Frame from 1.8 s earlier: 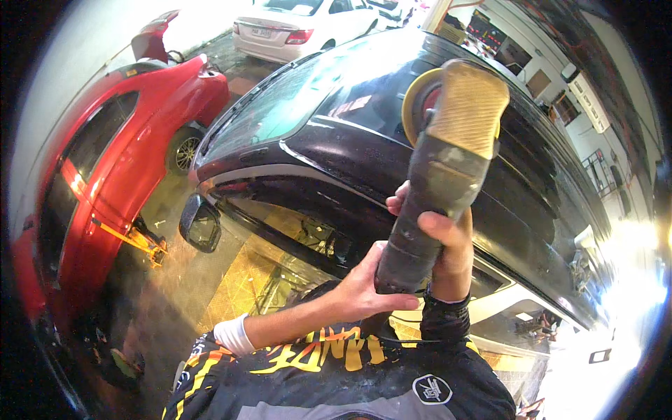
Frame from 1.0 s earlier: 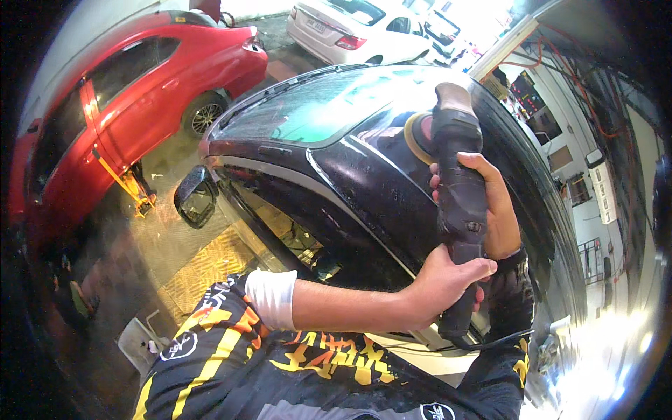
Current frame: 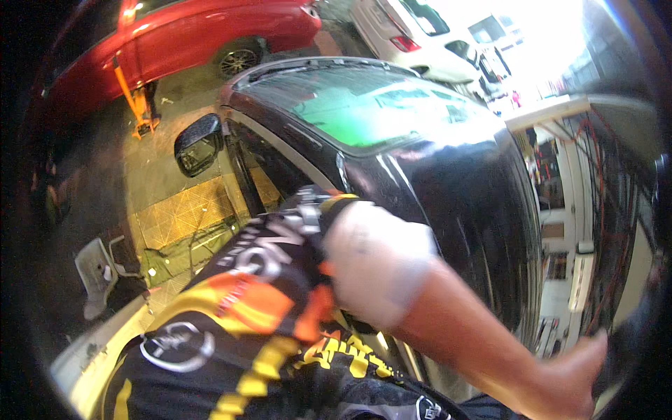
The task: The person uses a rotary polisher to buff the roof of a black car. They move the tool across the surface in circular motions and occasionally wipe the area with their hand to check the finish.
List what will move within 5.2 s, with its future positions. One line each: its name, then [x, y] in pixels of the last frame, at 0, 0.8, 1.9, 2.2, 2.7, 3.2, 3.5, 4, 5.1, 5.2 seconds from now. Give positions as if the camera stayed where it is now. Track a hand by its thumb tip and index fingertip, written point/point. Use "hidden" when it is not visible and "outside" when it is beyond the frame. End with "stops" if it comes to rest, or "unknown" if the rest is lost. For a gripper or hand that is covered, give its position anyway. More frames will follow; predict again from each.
black rotary polisher with yellow pad: [633, 331] [467, 205] [462, 216] [480, 196] [505, 161] [474, 194] [475, 198] [502, 146] [491, 185] [495, 180]
left hand: [565, 381]/[572, 329] [491, 278]/[482, 284] [499, 284]/[483, 291] [514, 238]/[502, 253] [516, 180]/[509, 187] [495, 224]/[481, 234] [500, 220]/[487, 232] [512, 155]/[503, 162] [510, 213]/[498, 212] [514, 204]/[503, 206]
right hand: [556, 192]/[525, 177] [475, 182]/[450, 189] [466, 195]/[439, 200] [487, 170]/[464, 172] [512, 146]/[499, 145] [480, 173]/[457, 177] [479, 173]/[453, 178] [508, 149]/[509, 136] [504, 169]/[482, 166] [511, 170]/[492, 160]

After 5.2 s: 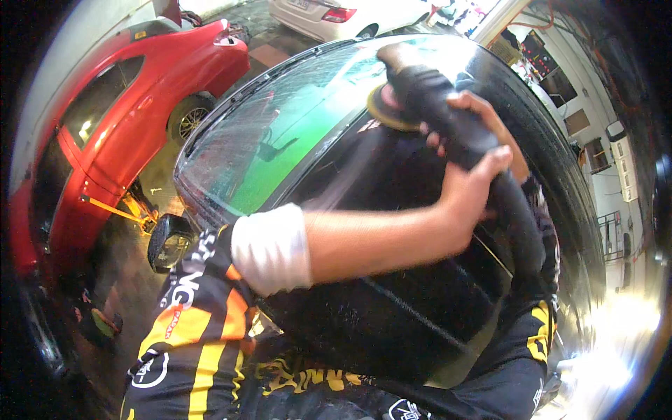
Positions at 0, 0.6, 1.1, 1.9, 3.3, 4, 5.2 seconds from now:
black rotary polisher with yellow pad: [460, 131] [459, 97] [415, 265] [483, 86] [498, 90] [439, 256] [435, 204]
left hand: [504, 158]/[491, 161] [487, 105]/[487, 116] [474, 308]/[465, 283] [504, 91]/[501, 102] [514, 97]/[507, 103] [501, 293]/[463, 246] [493, 234]/[469, 212]
right hand: [476, 103]/[442, 103] [470, 106]/[459, 76] [415, 256]/[384, 255] [495, 93]/[487, 72] [502, 87]/[490, 76] [442, 240]/[414, 253] [434, 183]/[409, 197]

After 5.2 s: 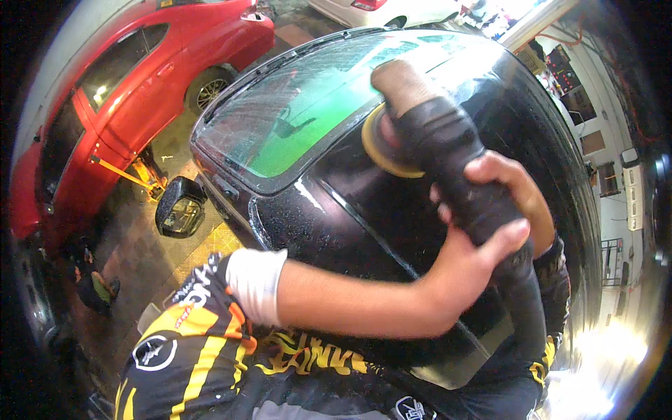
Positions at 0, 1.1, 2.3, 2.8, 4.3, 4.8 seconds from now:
black rotary polisher with yellow pad: [469, 187] [497, 104] [516, 86] [503, 183] [518, 253] [516, 194]
left hand: [521, 223]/[496, 203] [530, 119]/[526, 129] [531, 93]/[526, 102] [547, 232]/[523, 208] [543, 299]/[520, 258] [554, 232]/[530, 211]
right hand: [473, 165]/[444, 178] [529, 106]/[504, 85] [526, 89]/[516, 72] [523, 175]/[496, 173] [531, 242]/[496, 235] [537, 182]/[509, 174]

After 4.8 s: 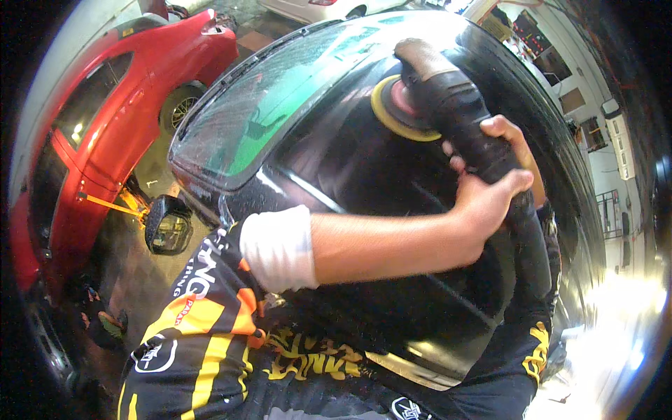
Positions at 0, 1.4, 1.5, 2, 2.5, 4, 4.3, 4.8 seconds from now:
black rotary polisher with yellow pad: [481, 147] [461, 151] [468, 108] [468, 68] [401, 202] [398, 186] [447, 86] [451, 49]
left hand: [529, 178]/[502, 163] [510, 172]/[479, 158] [514, 132]/[493, 130] [493, 73]/[493, 86] [475, 237]/[458, 205] [464, 212]/[453, 196] [482, 87]/[475, 95] [466, 51]/[468, 63]
right hand: [499, 129]/[469, 129] [462, 121]/[431, 131] [501, 102]/[471, 90] [479, 52]/[459, 49] [399, 184]/[377, 189] [397, 162]/[373, 171] [445, 65]/[427, 65] [451, 53]/[439, 31]

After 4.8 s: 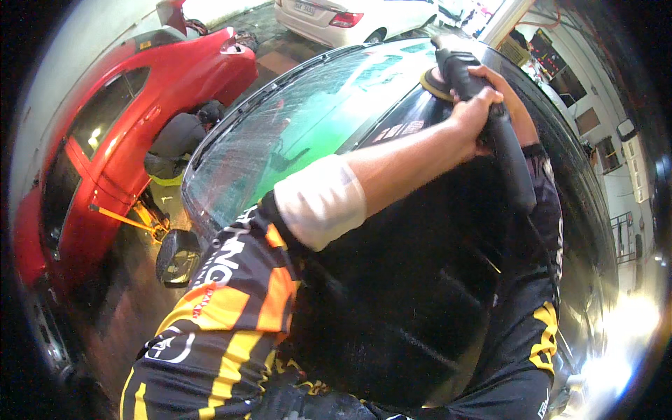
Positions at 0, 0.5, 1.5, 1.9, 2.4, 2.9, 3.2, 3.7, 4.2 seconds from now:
black rotary polisher with yellow pad: [478, 94] [438, 310] [518, 218] [454, 381] outside outside outside outside outside
left hand: [495, 98]/[495, 110] [499, 353]/[479, 301] [552, 248]/[536, 236] outside/[475, 373] outside outside outside outside outside
right hand: [479, 101]/[465, 73] [442, 312]/[406, 295] [532, 199]/[504, 201] [457, 416]/[435, 371] outside outside outside outside outside

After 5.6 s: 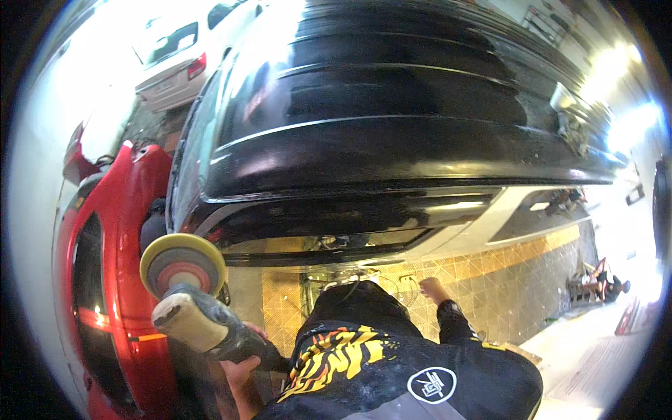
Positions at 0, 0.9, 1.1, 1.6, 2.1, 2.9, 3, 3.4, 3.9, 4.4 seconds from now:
black rotary polisher with yellow pad: [215, 331] [192, 348] [204, 354] [217, 321] [221, 313] [232, 332] [232, 335] [230, 346] [221, 324] [250, 302]
left hand: [261, 359]/[247, 326] [225, 358]/[210, 340] [240, 360]/[214, 341] [255, 338]/[228, 320] [257, 327]/[230, 309] [266, 350]/[245, 325] [267, 353]/[244, 328] [267, 365]/[246, 336] [261, 348]/[237, 318] [285, 334]/[261, 299]
right hand: [417, 288]/[417, 285] [560, 113]/[572, 106] [557, 109]/[566, 102] [550, 112]/[555, 107] [547, 107]/[558, 106] [430, 177]/[436, 150] [385, 189]/[396, 151] [265, 195]/[269, 153] [462, 165]/[483, 141] [500, 164]/[513, 155]

